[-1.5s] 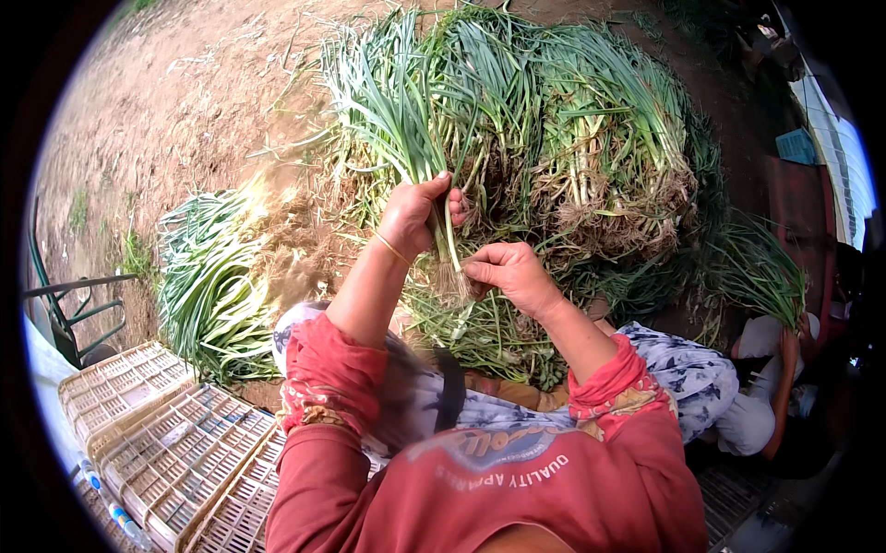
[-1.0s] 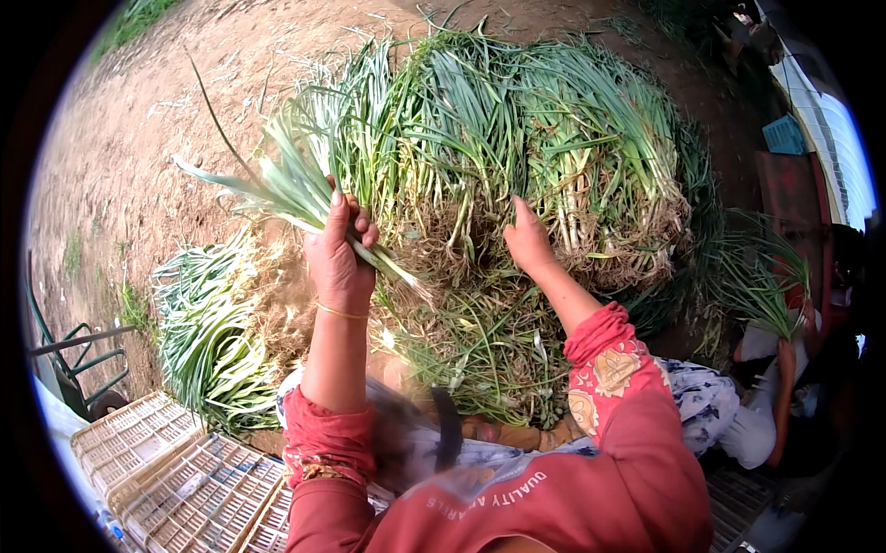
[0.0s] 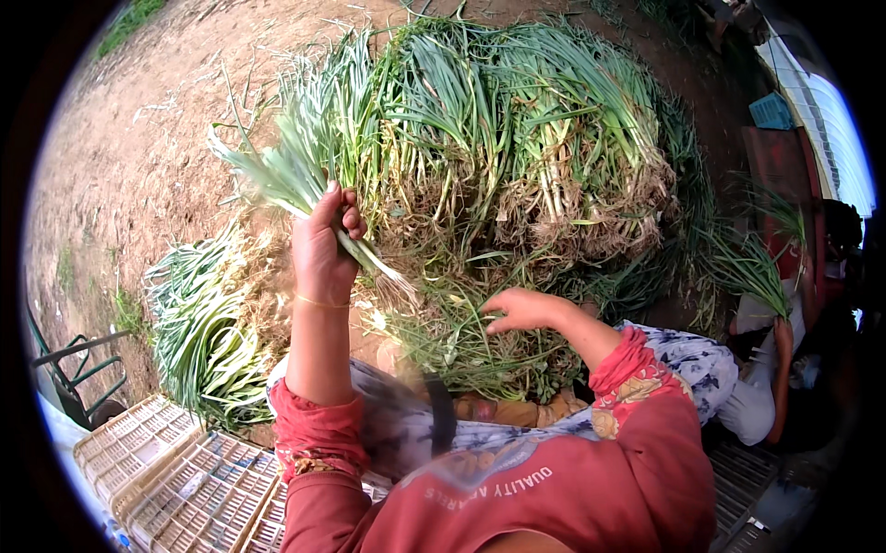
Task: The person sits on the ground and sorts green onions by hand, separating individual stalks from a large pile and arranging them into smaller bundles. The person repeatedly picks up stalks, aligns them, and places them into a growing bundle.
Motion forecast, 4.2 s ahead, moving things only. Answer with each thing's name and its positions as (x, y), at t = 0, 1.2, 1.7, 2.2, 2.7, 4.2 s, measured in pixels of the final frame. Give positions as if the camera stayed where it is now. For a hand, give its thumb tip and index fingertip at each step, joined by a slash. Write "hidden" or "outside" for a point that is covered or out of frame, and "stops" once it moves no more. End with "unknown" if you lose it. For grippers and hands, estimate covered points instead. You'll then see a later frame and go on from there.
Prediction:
bunch of green onions: (316, 202) (412, 210) (383, 192) (408, 212) (365, 179) (421, 204)
green onion stalk: hidden (450, 240) (412, 229) (434, 226) (382, 197) hidden
left hand: (332, 184)/(337, 176) (450, 246)/(448, 229) (417, 210)/(412, 201) (444, 222)/(442, 223) (386, 178)/(397, 174) (455, 234)/(458, 231)
right hand: (493, 326)/(483, 310) (459, 255)/(444, 258) (549, 399)/(554, 385) (464, 296)/(455, 290) (481, 315)/(486, 275) (487, 238)/(474, 240)

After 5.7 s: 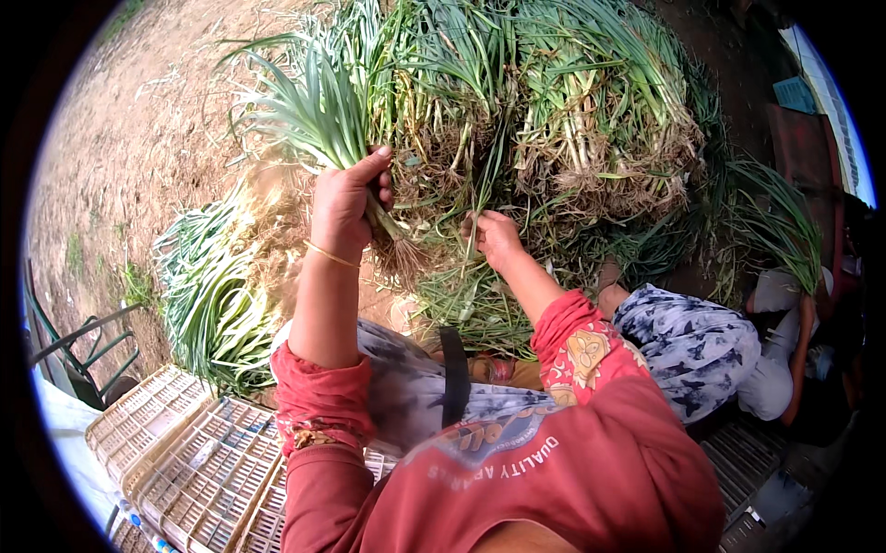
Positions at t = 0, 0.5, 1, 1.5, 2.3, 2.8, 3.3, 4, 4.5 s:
bunch of green onions: (346, 155) (441, 164) (393, 147) (335, 141) (370, 150) (373, 158) (321, 157) (418, 160) (398, 147)
thin green onion stalk: (487, 177) (467, 203) (443, 188) hidden hidden hidden hidden hidden hidden
green onion stalk: hidden hidden hidden hidden (474, 115) (419, 179) hidden hidden hidden
green onion stalk: hidden hidden hidden hidden hidden hidden (471, 102) (458, 161) (437, 175)
left hand: (385, 147)/(384, 154) (480, 201)/(475, 189) (443, 162)/(435, 160) (359, 126)/(360, 131) (414, 151)/(406, 144) (415, 162)/(409, 159) (346, 136)/(348, 139) (456, 181)/(456, 180) (427, 156)/(431, 161)
right hand: (474, 216)/(467, 213) (475, 248)/(474, 255) (539, 316)/(523, 299) (491, 167)/(491, 165) (492, 177)/(484, 180) (468, 254)/(463, 268) (482, 154)/(488, 147) (465, 177)/(451, 181) (457, 249)/(437, 220)

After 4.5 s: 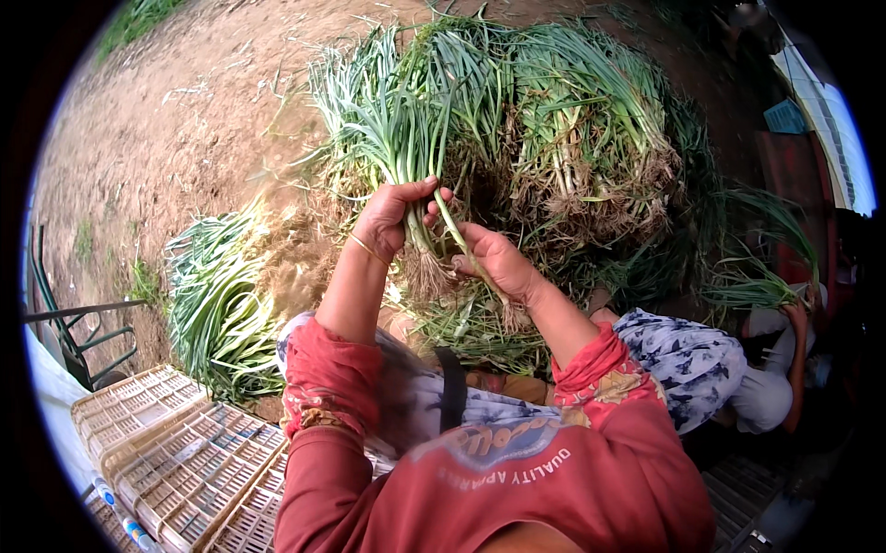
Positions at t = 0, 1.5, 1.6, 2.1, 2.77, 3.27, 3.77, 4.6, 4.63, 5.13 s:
bunch of green onions: (407, 169) (306, 154) (320, 153) (376, 161) (380, 171) (398, 188) (405, 181) (362, 177) (366, 186) (403, 209)
green onion stalk: hidden hidden hidden (454, 150) (435, 175) (416, 199) (423, 217) hidden hidden hidden
curved green onion stalk: hidden hidden hidden hidden hidden hidden hidden (469, 160) (469, 160) (452, 166)
left hand: (431, 178)/(434, 183) (331, 131)/(337, 118) (350, 134)/(362, 121) (413, 161)/(411, 155) (406, 190)/(404, 188) (419, 226)/(420, 210) (437, 214)/(432, 213) (394, 185)/(393, 185) (401, 191)/(402, 191) (428, 201)/(432, 207)
right hand: (453, 258)/(437, 233) (498, 216)/(494, 194) (500, 173)/(501, 159) (470, 204)/(472, 200) (513, 280)/(516, 269) (414, 229)/(401, 244) (455, 311)/(466, 312) (485, 255)/(475, 249) (483, 257)/(474, 251) (481, 264)/(478, 254)

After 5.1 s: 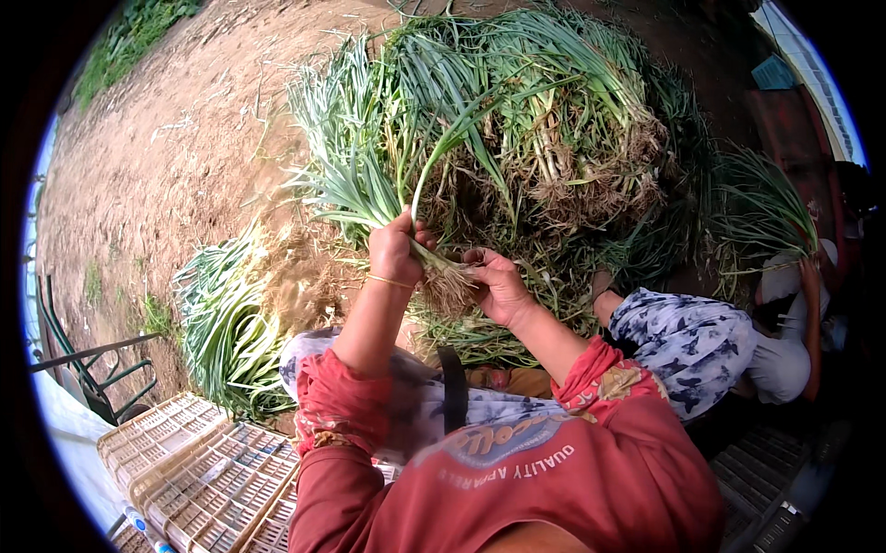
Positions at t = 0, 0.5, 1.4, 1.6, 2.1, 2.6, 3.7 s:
bunch of green onions: (385, 218) (307, 170) (389, 182) (400, 194) (358, 190) (359, 202) (232, 221)
green onion stalk: (489, 163) (482, 148) (425, 195) (433, 208) (398, 200) hidden hidden
left hand: (408, 207)/(413, 212) (353, 158)/(350, 163) (429, 190)/(432, 188) (426, 195)/(426, 194) (381, 184)/(391, 181) (374, 187)/(384, 190) (238, 202)/(240, 171)
right hand: (468, 263)/(465, 253) (502, 218)/(509, 200) (509, 292)/(515, 295) (525, 300)/(533, 304) (453, 272)/(450, 253) (467, 282)/(478, 282) (485, 199)/(483, 190)

